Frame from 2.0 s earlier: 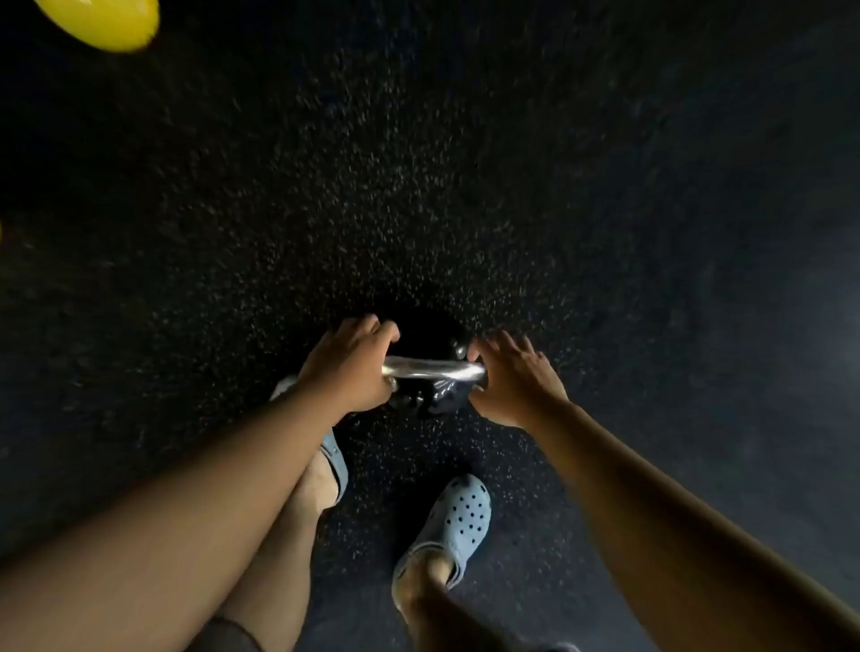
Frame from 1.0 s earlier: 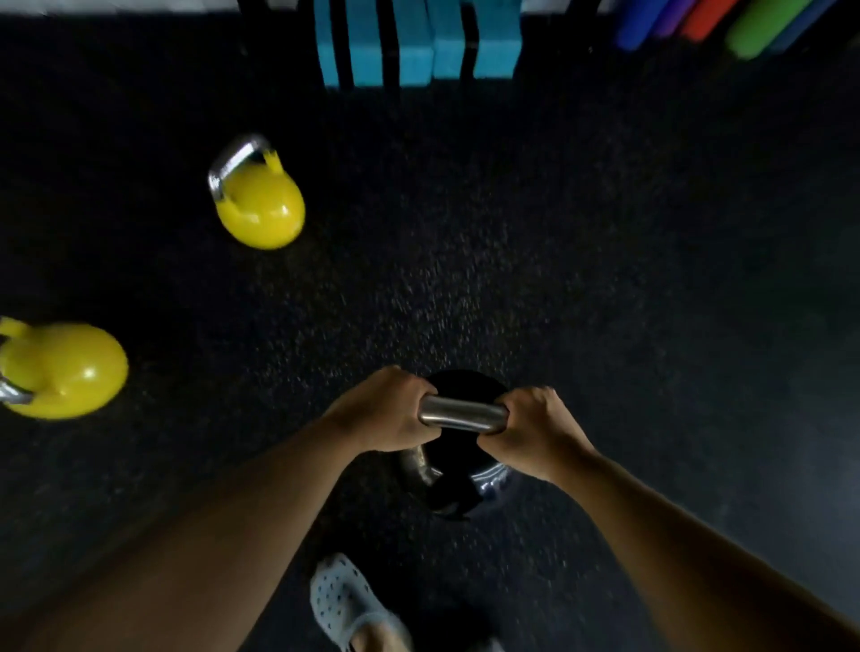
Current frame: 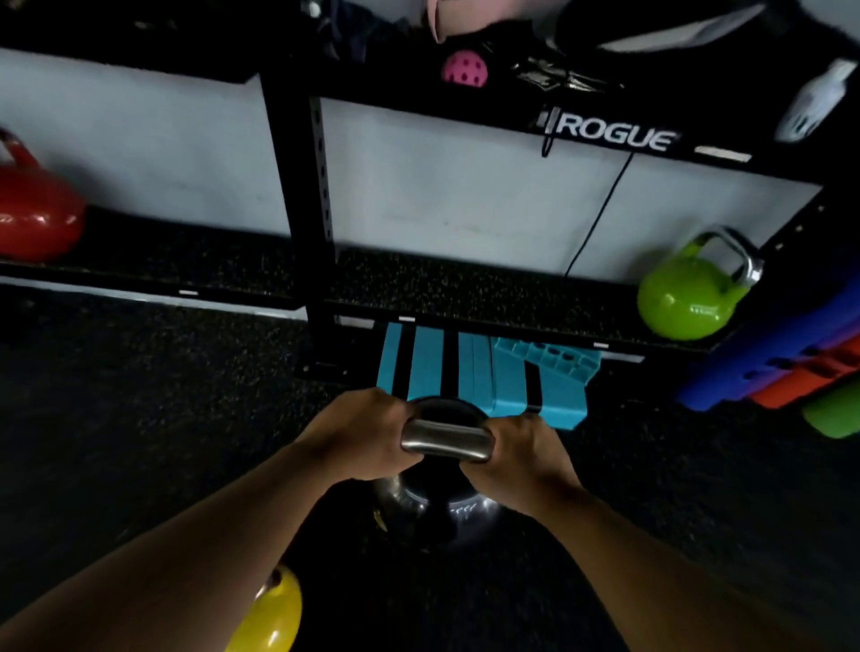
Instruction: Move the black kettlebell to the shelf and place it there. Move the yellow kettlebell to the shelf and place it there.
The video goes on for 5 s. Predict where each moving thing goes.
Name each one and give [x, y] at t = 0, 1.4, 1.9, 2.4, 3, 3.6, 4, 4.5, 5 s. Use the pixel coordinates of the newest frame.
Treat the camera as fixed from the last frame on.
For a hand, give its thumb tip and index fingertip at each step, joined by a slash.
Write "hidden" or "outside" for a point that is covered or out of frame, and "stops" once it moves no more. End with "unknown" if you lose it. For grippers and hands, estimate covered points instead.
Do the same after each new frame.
black kettlebell: [439, 477] [432, 262] [434, 261] [435, 261] [430, 253] stops
yellow kettlebell: [266, 612] [266, 612] [266, 612] [266, 612] [266, 612] [266, 612] [259, 616] [258, 605] [217, 476]
left hand: [423, 443]/[401, 445] [424, 215]/[422, 212] [429, 209]/[427, 206] [431, 208]/[427, 202] [312, 312]/[311, 296] outside/[124, 647] outside/[201, 648] [179, 616]/[183, 610] [124, 442]/[120, 445]
right hand: [472, 455]/[484, 461] [453, 215]/[454, 213] [458, 215]/[462, 212] [457, 216]/[461, 208] [346, 277]/[333, 263] [203, 557]/[189, 551] [262, 609]/[263, 593] [226, 570]/[233, 558] [184, 426]/[196, 416]

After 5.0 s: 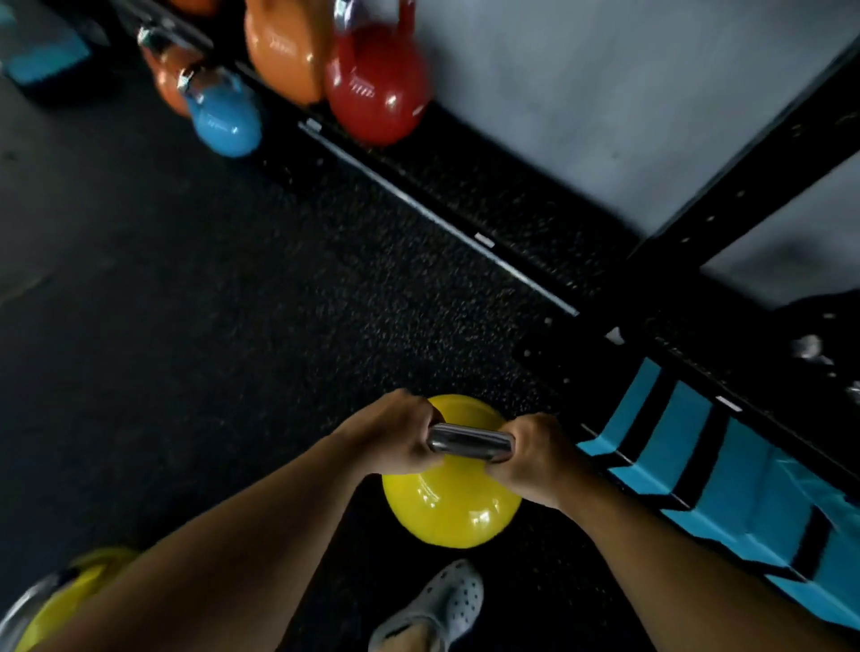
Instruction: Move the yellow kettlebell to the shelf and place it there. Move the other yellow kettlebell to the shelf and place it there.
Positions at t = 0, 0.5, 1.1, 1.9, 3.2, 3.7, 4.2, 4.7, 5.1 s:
yellow kettlebell: [451, 473] [513, 298] [565, 218] [576, 213] hidden hidden hidden hidden [583, 194]
yellow kettlebell: [74, 591] [74, 591] [74, 591] [74, 591] [74, 591] [58, 631] [87, 616] [129, 523] [228, 353]
left hand: [433, 453]/[425, 450] [518, 229]/[506, 225] [574, 140]/[578, 135] [602, 121]/[612, 107] [3, 463]/[33, 451] outside outside outside/[5, 539] [122, 309]/[123, 308]
right hand: [492, 467]/[515, 470] [572, 248]/[582, 251] [624, 155]/[626, 155] [656, 145]/[661, 133] [84, 370]/[92, 374] [13, 617]/[9, 611] [37, 625]/[39, 611] [43, 508]/[49, 488] [175, 304]/[192, 295]

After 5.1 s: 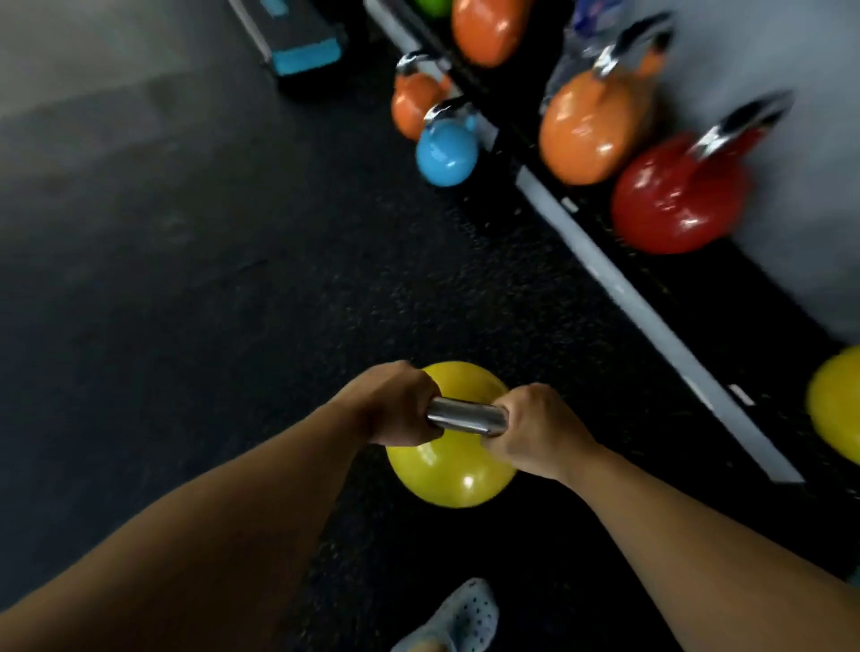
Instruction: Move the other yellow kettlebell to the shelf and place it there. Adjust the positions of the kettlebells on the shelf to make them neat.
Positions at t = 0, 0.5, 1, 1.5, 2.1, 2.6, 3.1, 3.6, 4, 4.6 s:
yellow kettlebell: [451, 436] [698, 346] [745, 317] [735, 321] [738, 317] [712, 296] stops
left hand: [446, 424]/[436, 413] [729, 303]/[708, 287] [815, 253]/[820, 240] [833, 243]/[836, 228] [844, 237]/outside outside outside outside outside outside
right hand: [498, 437]/[518, 434] [792, 333]/[798, 330] outside outside outside outside outside outside outside outside

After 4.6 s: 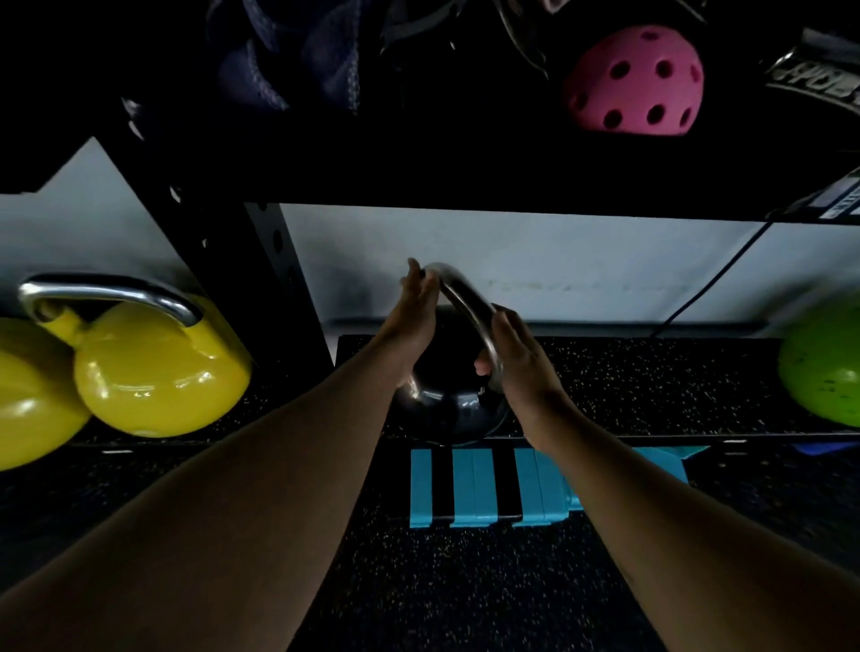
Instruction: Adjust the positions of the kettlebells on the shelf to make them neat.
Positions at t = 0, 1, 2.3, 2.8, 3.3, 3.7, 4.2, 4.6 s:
black kettlebell: [451, 376] [432, 371] [440, 369] [447, 358] stops
yellow kettlebell: [159, 366] [159, 366] [159, 366] [159, 366] [159, 366] [149, 364] [145, 371] [139, 374]
left hand: [434, 273]/[409, 257] [429, 261]/[427, 247] [435, 301]/[441, 283] [210, 396]/[227, 372] outside [40, 290]/[36, 292] [67, 276]/[82, 269] [95, 271]/[108, 255]
right hand: [500, 312]/[475, 311] [460, 309]/[463, 283] [457, 316]/[462, 317] [307, 351]/[313, 355] [67, 343]/[106, 322] [94, 292]/[153, 273] [68, 293]/[124, 312] [103, 307]/[113, 312]

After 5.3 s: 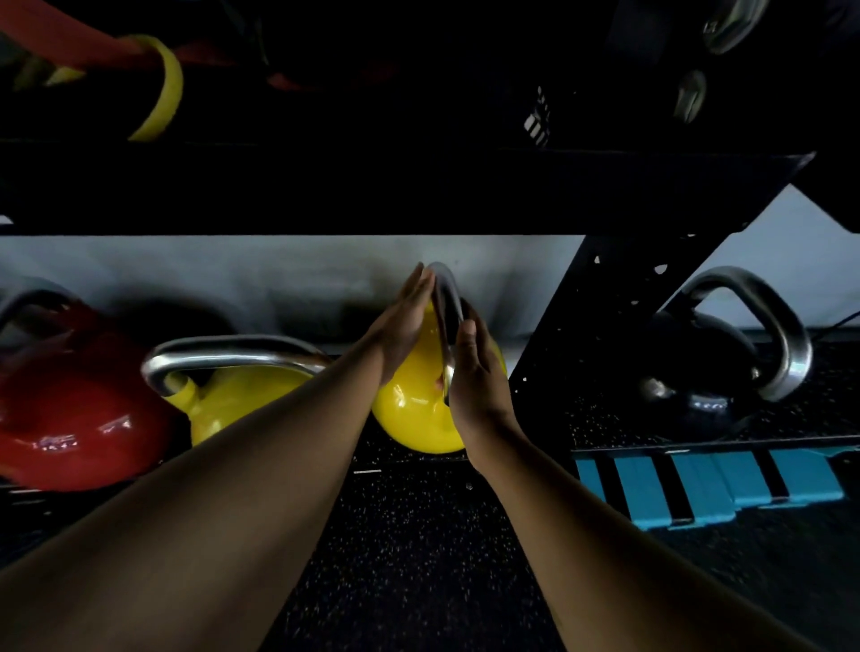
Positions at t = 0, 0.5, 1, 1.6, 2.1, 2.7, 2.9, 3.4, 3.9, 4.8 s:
yellow kettlebell: [242, 397] [242, 397] [242, 397] [242, 397] [274, 424] [276, 412] [260, 404] [258, 395] [246, 394] [240, 398]
left hand: [428, 277]/[429, 271] [425, 278]/[427, 271] [426, 280]/[425, 272] [335, 330]/[342, 301] [187, 352]/[171, 349] [202, 305]/[210, 295] [218, 287]/[238, 282] [226, 278]/[259, 281] [219, 274]/[253, 274] [221, 280]/[252, 276]
right hand: [466, 321]/[459, 300] [462, 320]/[462, 298] [463, 321]/[460, 299] [396, 322]/[412, 288] [228, 356]/[272, 360] [243, 343]/[248, 353] [223, 340]/[208, 335] [220, 333]/[237, 309] stops

